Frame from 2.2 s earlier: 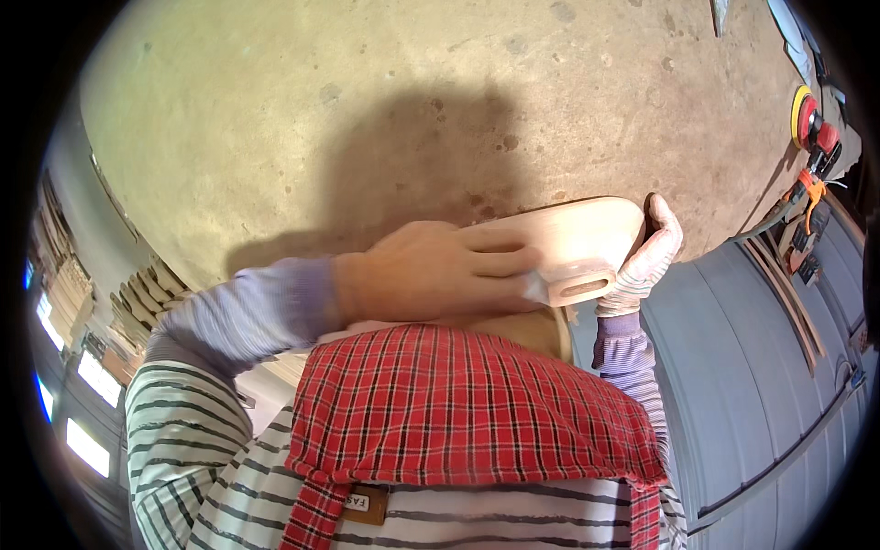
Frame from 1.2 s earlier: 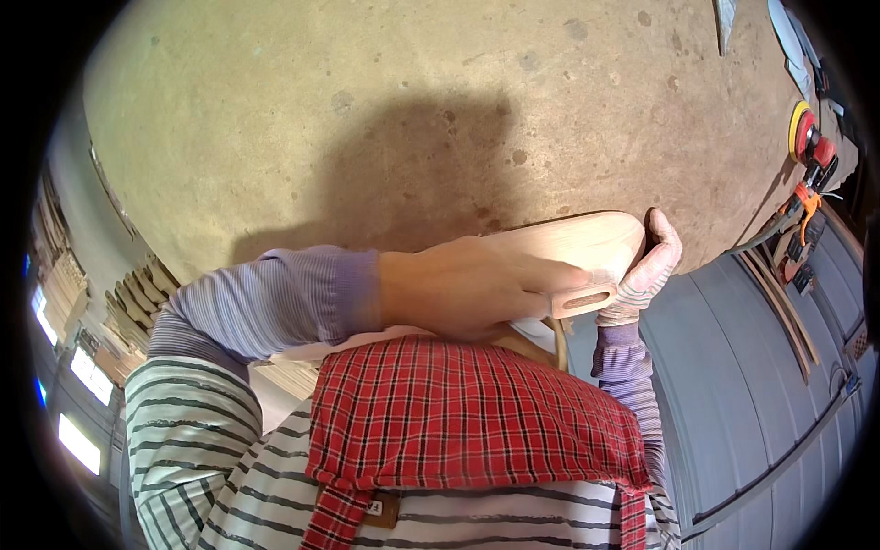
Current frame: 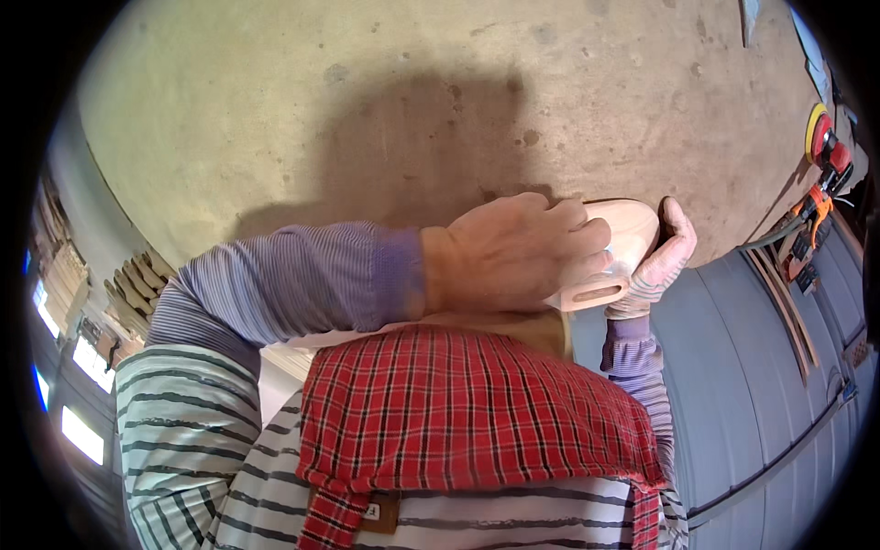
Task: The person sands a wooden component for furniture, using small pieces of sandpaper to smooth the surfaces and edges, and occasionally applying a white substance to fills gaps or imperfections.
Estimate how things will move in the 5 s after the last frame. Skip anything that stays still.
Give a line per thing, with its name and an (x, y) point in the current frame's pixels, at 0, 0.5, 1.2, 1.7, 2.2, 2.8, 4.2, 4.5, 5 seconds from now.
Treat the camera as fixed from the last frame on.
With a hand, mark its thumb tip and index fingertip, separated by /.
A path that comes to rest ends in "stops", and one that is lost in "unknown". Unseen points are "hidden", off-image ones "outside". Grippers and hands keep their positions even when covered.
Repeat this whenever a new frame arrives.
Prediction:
long slotted wooden furniture component: (481, 265) (484, 270) (481, 270) (484, 269) (481, 269) (426, 289) (357, 292) (358, 294) (360, 264)
folded light blue sandpaper strip: (605, 258) (566, 270) (567, 267) (565, 269) (563, 270) (452, 237) (391, 245) (361, 128) (361, 128)
left hand: (565, 287)/(600, 262) (531, 307)/(565, 286) (535, 307)/(556, 272) (572, 295)/(605, 265) (534, 313)/(570, 277) (453, 271)/(469, 222) (407, 241)/(389, 229) (348, 195)/(280, 154) (318, 278)/(299, 228)

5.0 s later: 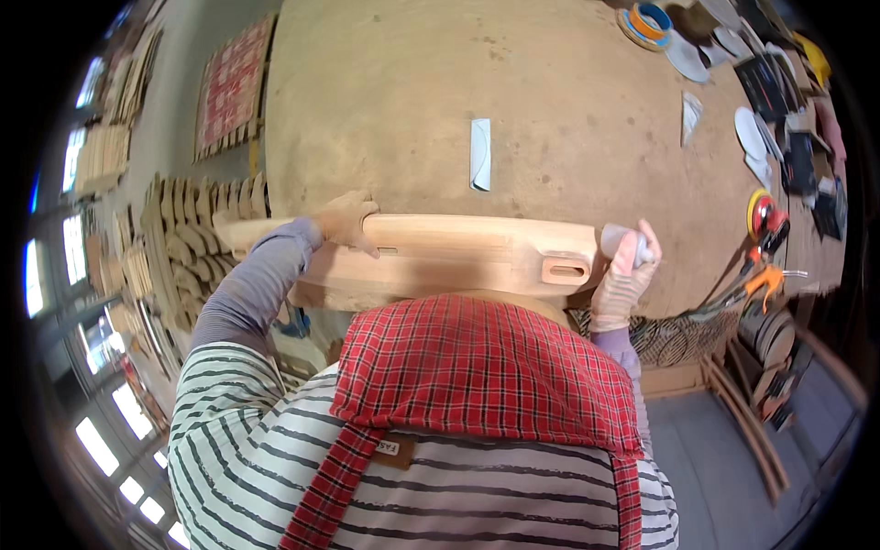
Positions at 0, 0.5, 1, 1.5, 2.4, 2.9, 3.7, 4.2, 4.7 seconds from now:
long slotted wooden furniture component: (419, 253) (457, 261) (486, 245) (486, 247) (489, 249) (485, 247) (458, 249) (454, 256) (472, 247)
triangular folded patterned sandpaper: (690, 115) (690, 115) (690, 115) (690, 115) (690, 115) (690, 115) (682, 107) (674, 226) (672, 239)
small white glue bottle: (626, 245) (649, 283) (638, 283) (640, 279) (644, 282) (725, 100) (660, 15) stops
left hand: (373, 258)/(377, 217) (386, 291)/(393, 246) (405, 292)/(418, 237) (406, 290)/(419, 237) (411, 290)/(424, 242) (406, 291)/(403, 257) (410, 281)/(404, 243) (414, 266)/(424, 221) (409, 250)/(417, 197)
right hand: (631, 236)/(642, 225) (631, 283)/(657, 258) (637, 301)/(654, 265) (648, 302)/(654, 260) (645, 302)/(663, 266) (708, 94)/(720, 87) (699, 145)/(674, 119) (684, 239)/(679, 217) (690, 262)/(679, 240)

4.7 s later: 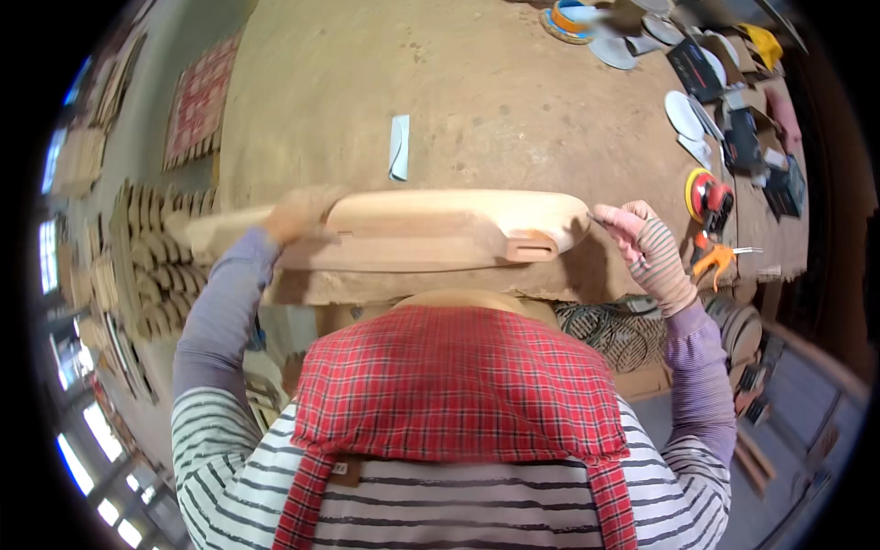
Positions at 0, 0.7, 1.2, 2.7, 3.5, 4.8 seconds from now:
long slotted wooden furniture component: (392, 230) (394, 220) (394, 224) (398, 223) (370, 224) (387, 226)
triangular folded patterned sandpaper: (597, 217) (531, 219) (522, 232) hidden hidden (588, 216)
left hand: (340, 239)/(351, 190) (450, 185)/(434, 174) (462, 191)/(445, 173) (453, 194)/(445, 176) (471, 187)/(465, 179) (504, 211)/(527, 198)
right hand: (615, 234)/(600, 211) (563, 222)/(555, 213) (536, 218)/(543, 229) (575, 205)/(553, 190) (554, 216)/(538, 213) (611, 217)/(617, 212)

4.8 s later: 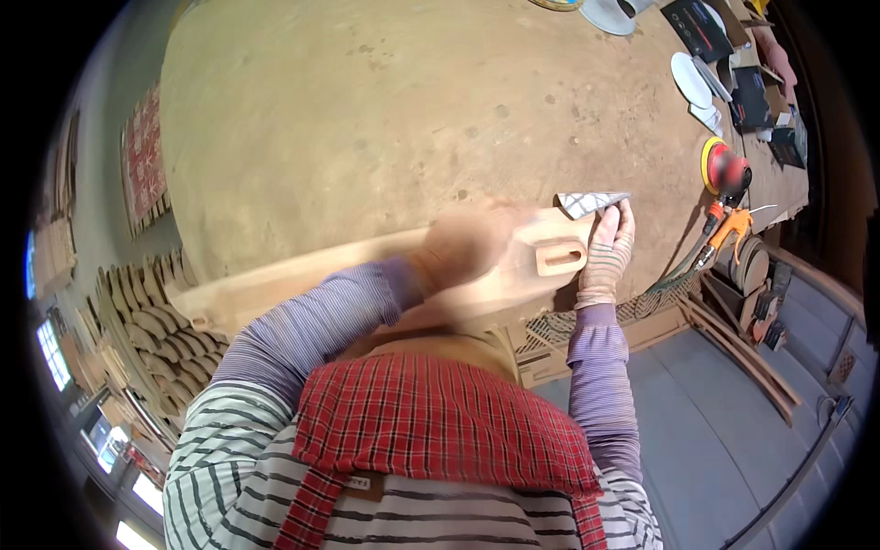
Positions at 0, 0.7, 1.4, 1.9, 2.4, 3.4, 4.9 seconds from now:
long slotted wooden furniture component: (385, 271) (454, 266) (472, 266) (466, 269) (470, 268) (456, 276) (441, 270)
folded light blue sandpaper strip: hidden (531, 237) (549, 251) (536, 253) (519, 256) (564, 221) (542, 215)
triangular folded patterned sandpaper: (588, 203) (586, 223) (588, 227) (590, 222) (591, 220) (588, 218) (580, 211)
left hand: (508, 237)/(529, 215) (533, 268)/(566, 233) (517, 285)/(558, 249) (530, 278)/(577, 240) (486, 284)/(524, 255) (533, 269)/(559, 241) (513, 239)/(554, 235)
right hand: (617, 209)/(619, 197) (622, 227)/(619, 215) (619, 228)/(621, 216) (621, 228)/(625, 215) (624, 225)/(626, 213) (624, 223)/(623, 211) (613, 207)/(607, 207)

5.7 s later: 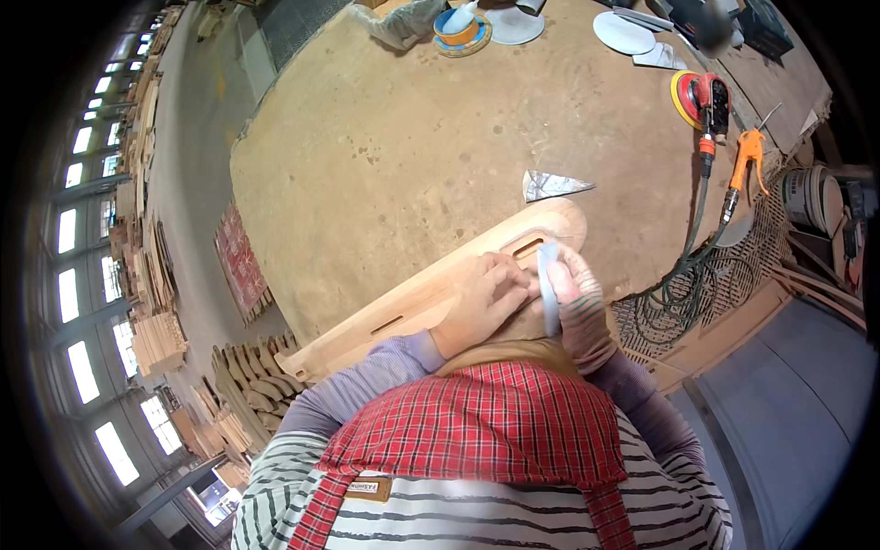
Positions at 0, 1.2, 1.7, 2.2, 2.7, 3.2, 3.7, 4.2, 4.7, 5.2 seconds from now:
long slotted wooden furniture component: (426, 300) (417, 302) (411, 307) (417, 312) (416, 310) (417, 310) (413, 317) (441, 320) stops
folded light blue sandpaper strip: (549, 286) (585, 221) (543, 226) (534, 240) (499, 177) (511, 153) stops
round gray sanding disc lid: (533, 3) (533, 3) (533, 3) (533, 3) (533, 3) (533, 3) outside (570, 2) (576, 26) outside
left hand: (526, 297)/(520, 262) (535, 282)/(530, 245) (532, 283)/(515, 252) (531, 285)/(504, 259) (536, 283)/(522, 245) (536, 280)/(531, 241) (526, 288)/(516, 257) outside outside outside
right hand: (554, 259)/(549, 242) (592, 221)/(591, 215) (540, 224)/(551, 220) (538, 241)/(541, 226) (508, 179)/(512, 171) (594, 114)/(593, 73) outside (587, 22)/(578, 7) (584, 41)/(576, 24) outside

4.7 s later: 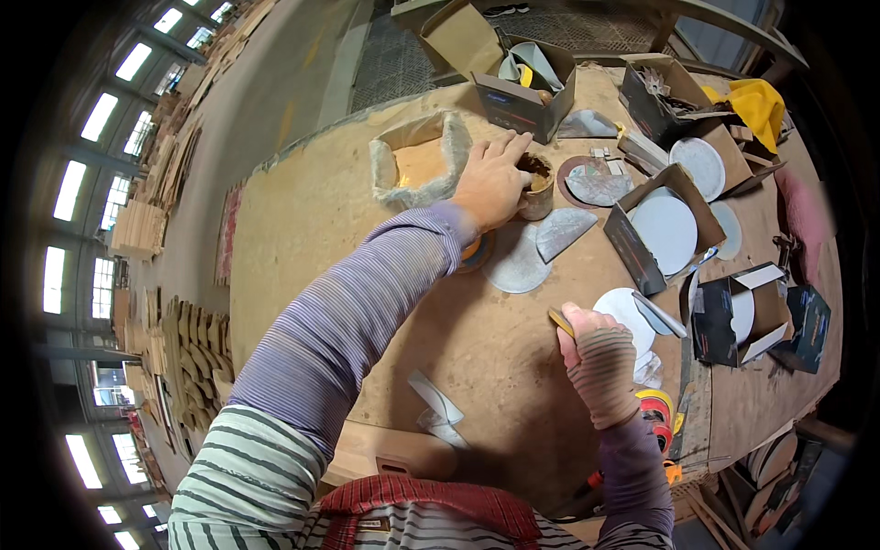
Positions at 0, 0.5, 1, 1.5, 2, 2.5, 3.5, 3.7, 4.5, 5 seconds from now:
long slotted wooden furniture component: (344, 447) (344, 447) (344, 447) (333, 434) (337, 432) (338, 434) (351, 441) (351, 445) (329, 419) (302, 422)
folded light blue sandpaper strip: (435, 396) (435, 396) (435, 396) (435, 396) (435, 396) (435, 396) (435, 396) (435, 396) (454, 366) (371, 445)
round gray sanding disc lid: (562, 323) (531, 154) (520, 187) stops
left hand: (521, 202)/(527, 185) (452, 236)/(469, 197) (382, 430)/(396, 418) (391, 472)/(398, 448) (397, 472)/(407, 456) (396, 473)/(407, 457) (385, 462)/(394, 445) (352, 389)/(367, 391) (234, 405)/(226, 391) (232, 429)/(225, 419)
right hand: (565, 331)/(572, 308) (535, 193)/(530, 154) (478, 417)/(482, 395) (462, 456)/(475, 434) (459, 460)/(473, 436) (460, 461)/(475, 437) (460, 461)/(474, 437) (460, 457)/(475, 435) (460, 368)/(469, 355) (377, 445)/(389, 434)

